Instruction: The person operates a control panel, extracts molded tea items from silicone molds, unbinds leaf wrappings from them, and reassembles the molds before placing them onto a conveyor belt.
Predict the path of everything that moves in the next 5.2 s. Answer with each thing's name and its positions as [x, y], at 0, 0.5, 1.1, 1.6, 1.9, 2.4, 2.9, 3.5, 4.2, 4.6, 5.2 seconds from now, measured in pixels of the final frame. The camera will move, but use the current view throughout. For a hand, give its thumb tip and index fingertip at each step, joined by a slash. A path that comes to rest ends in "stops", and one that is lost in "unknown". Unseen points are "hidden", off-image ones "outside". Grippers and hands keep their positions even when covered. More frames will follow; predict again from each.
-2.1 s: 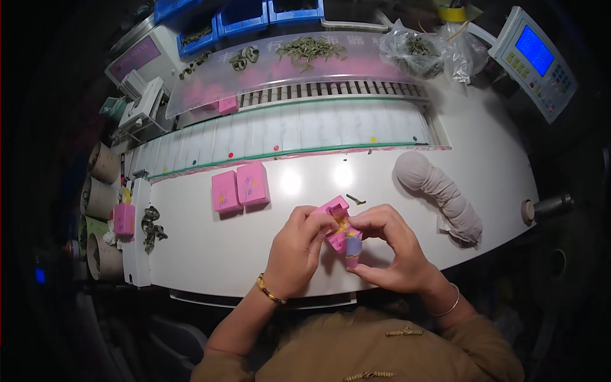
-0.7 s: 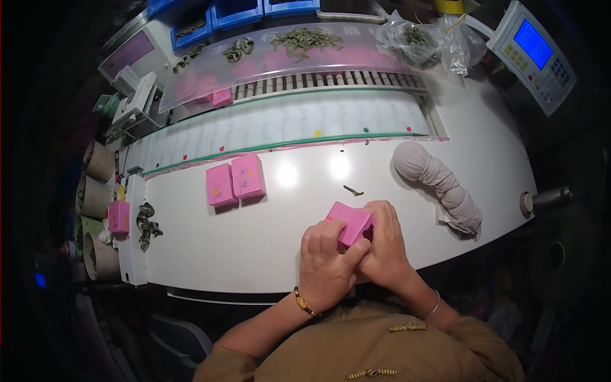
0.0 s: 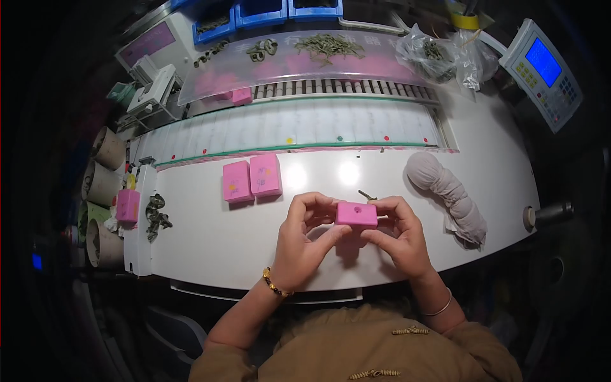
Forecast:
pink silicone mold: [356, 215] [290, 211] [179, 120] [157, 120] [157, 120] [157, 120] [157, 120] [157, 120] [157, 120] [157, 120] hidden
pink silicone mold: [265, 176] [265, 176] [265, 176] [265, 176] [265, 176] [265, 176] [265, 176] [265, 176] [354, 233] [354, 223] [354, 233]
pink silicone mold: [242, 95] [242, 95] [242, 95] [241, 83] [247, 72] hidden hidden hidden hidden hidden hidden
left hand: [346, 229]/[331, 203] [321, 216]/[305, 191] [219, 123]/[203, 113] [251, 90]/[240, 78] [251, 86]/[250, 76] [217, 79]/[214, 74] [255, 76]/[254, 66] [273, 161]/[266, 122] [350, 250]/[355, 218] [338, 225]/[347, 210] [353, 267]/[361, 209]
right hand: [364, 233]/[370, 206] [356, 217]/[361, 197] [387, 233]/[392, 220] [386, 233]/[389, 228] [386, 234]/[388, 230] [386, 234]/[388, 230] [387, 234]/[389, 231] [387, 234]/[389, 230] [368, 245]/[364, 229] [370, 247]/[360, 231] [369, 279]/[365, 266]

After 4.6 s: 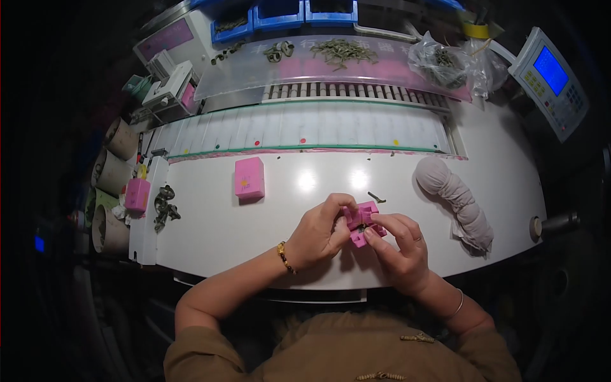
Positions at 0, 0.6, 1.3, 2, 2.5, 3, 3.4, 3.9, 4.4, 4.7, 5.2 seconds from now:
pink silicone mold: [362, 223] [362, 233] [364, 233] [365, 228] [367, 229] [360, 228] [373, 236] [372, 246] stops
grey cloth powder pouch: [455, 202] [455, 202] [455, 202] [458, 197] [430, 196] [414, 225] [459, 197] stops
pink and blue core half with socket: hidden [364, 219] [389, 218] [373, 162] [373, 162] [373, 162] [373, 162] [380, 165] [391, 191] [395, 196] [384, 192]
pink and blue core half with peg: hidden [370, 176] [370, 176] [370, 176] [370, 176] [370, 176] [370, 176] [365, 177] [366, 194] [371, 196] hidden
ribbed olive green ring: [364, 226] [362, 231] [390, 223] [371, 167] [371, 167] [371, 167] [371, 167] [373, 170] [379, 193] [388, 198] [370, 195]
left hand: [347, 224]/[356, 209] [359, 266]/[370, 209] [366, 268]/[370, 202] [364, 263]/[375, 199] [366, 257]/[375, 190] [367, 259]/[375, 194] [367, 267]/[377, 251] [361, 199]/[356, 178] [371, 203]/[379, 175] [365, 189]/[383, 182] [379, 203]/[378, 182]
right hand: [377, 247]/[367, 229] [374, 280]/[371, 266] [391, 220]/[384, 193] [424, 188]/[431, 149] [432, 209]/[423, 189] [404, 242]/[379, 227] [433, 182]/[414, 159] [374, 184]/[371, 160] [389, 199]/[388, 184] [398, 197]/[398, 192] [384, 190]/[388, 194]

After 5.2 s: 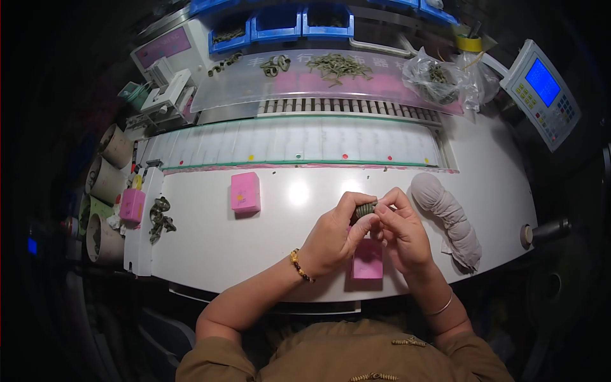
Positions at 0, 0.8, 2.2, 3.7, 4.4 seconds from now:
pink and blue core half with socket: [378, 208] [404, 189] hidden [393, 202] [395, 221]
pink and blue core half with peg: hidden hidden hidden [112, 162] [379, 218]
ribbed olive green ring: [365, 211] [349, 186] [382, 210] hidden hidden
left hand: [374, 219]/[372, 199] [354, 191]/[355, 182] [362, 212]/[363, 211] [105, 153]/[107, 149] [368, 225]/[372, 211]
right hand: [378, 206]/[382, 210] [422, 185]/[406, 181] [384, 218]/[389, 216] [404, 201]/[385, 193] [394, 232]/[395, 210]

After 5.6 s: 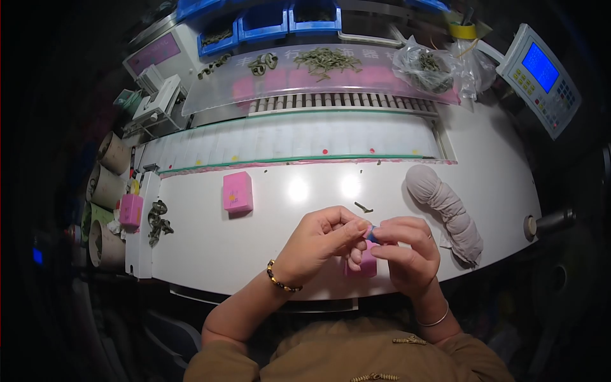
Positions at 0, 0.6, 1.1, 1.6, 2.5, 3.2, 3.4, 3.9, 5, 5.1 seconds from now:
pink silicone mold: [363, 264] [363, 264] [363, 264] [363, 264] [363, 264] [366, 255] [359, 245] [353, 235] [364, 244] [365, 244]
pink and blue core half with socket: [374, 234] [379, 214] [433, 160] [445, 188] [443, 182] [432, 191] [383, 240] [370, 258] hidden hidden
pink and blue core half with peg: [366, 232] [372, 227] [423, 173] [438, 201] [437, 193] [426, 205] [383, 257] [366, 273] hidden hidden
left hand: [356, 222]/[367, 230] [366, 236]/[371, 216] [360, 235]/[364, 207] [355, 220]/[365, 207] [314, 315]/[329, 307] [354, 280]/[361, 255] [357, 268]/[342, 240] [347, 253]/[349, 238] [359, 276]/[370, 260] [357, 274]/[369, 258]
right hand: [377, 250]/[375, 248] [374, 242]/[377, 205] [422, 178]/[429, 150] [436, 206]/[449, 187] [436, 201]/[448, 182] [419, 216]/[437, 182] [380, 265]/[391, 222] [363, 276]/[377, 247] [356, 260]/[373, 234] [355, 261]/[372, 231]

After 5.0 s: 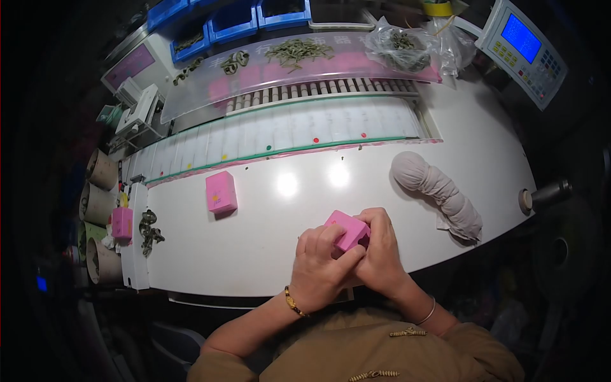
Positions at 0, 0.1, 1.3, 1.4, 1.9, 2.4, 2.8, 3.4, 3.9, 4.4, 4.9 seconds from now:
pink silicone mold: [347, 231] [346, 231] [249, 159] [212, 137] [183, 138] [148, 149] stops
pink silicone mold: [221, 193] [221, 193] [221, 193] [221, 193] [221, 193] [260, 205] [334, 222] [331, 213] [334, 223] [325, 207] [335, 219]
pink and blue core half with socket: hidden hidden hidden hidden hidden hidden hidden hidden [334, 213] [349, 190] [364, 169]
pink and blue core half with peg: hidden hidden hidden hidden hidden hidden hidden hidden [334, 230] [328, 222] [364, 187]
ribbed olive green ring: hidden hidden hidden hidden hidden hidden hidden [332, 218] [334, 224] [337, 220] [363, 178]
left hand: [350, 265]/[358, 248] [347, 264]/[356, 246] [269, 173]/[248, 155] [230, 146]/[213, 138] [205, 142]/[188, 135] [264, 221]/[246, 191] [324, 240]/[326, 210] [312, 214]/[324, 200] [333, 240]/[335, 203] [347, 252]/[335, 193] [344, 256]/[334, 188]
right hand: [345, 249]/[359, 221] [343, 250]/[358, 217] [349, 228]/[351, 200] [356, 232]/[357, 206] [364, 233]/[362, 220] [355, 238]/[355, 220] [354, 232]/[342, 215] [351, 236]/[340, 225] [358, 270]/[348, 263] [323, 224]/[338, 179] [361, 195]/[359, 166]

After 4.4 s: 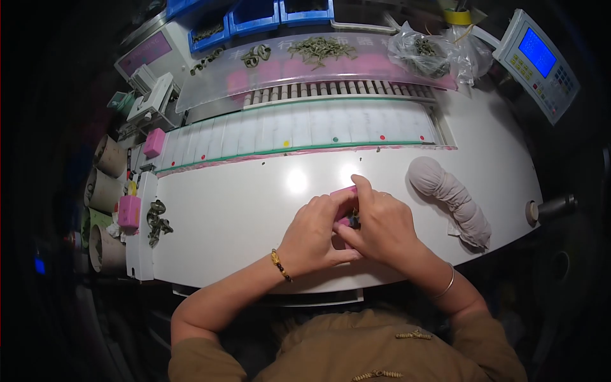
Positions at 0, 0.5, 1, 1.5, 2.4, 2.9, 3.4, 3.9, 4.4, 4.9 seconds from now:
pink silicone mold: [344, 207] [353, 219] [353, 222] [344, 232] [366, 238] [361, 247] stops
grey cloth powder pouch: [452, 199] [452, 199] [446, 194] [398, 221] [458, 189] stops
pink and blue core half with socket: [369, 192] [383, 171] [387, 169] [387, 169] [387, 169] [381, 175] [382, 188] [373, 183] [356, 183] [380, 196]
pink and blue core half with peg: [345, 222] [382, 189] [384, 185] [384, 185] [384, 185] [362, 188] [354, 190] [345, 204] [341, 200] [338, 197]
ribbed olive green ring: [354, 221] [382, 180] [385, 175] [385, 175] [385, 175] [372, 181] [371, 191] [361, 187] [343, 181] [351, 184]
left hand: [362, 253]/[355, 193] [360, 257]/[353, 188] [355, 259]/[354, 188] [356, 254]/[352, 187] [370, 272]/[366, 262] [364, 197]/[361, 178] [360, 195]/[364, 181] [368, 198]/[369, 177] [348, 184]/[353, 174] [360, 192]/[351, 170]
right hand: [341, 224]/[358, 180] [379, 197]/[380, 168] [433, 194]/[433, 151] [389, 230]/[364, 215] [419, 179]/[401, 156] [380, 194]/[374, 170] [385, 186]/[378, 187] [373, 182]/[373, 184] [363, 187]/[369, 187] [385, 164]/[372, 176]

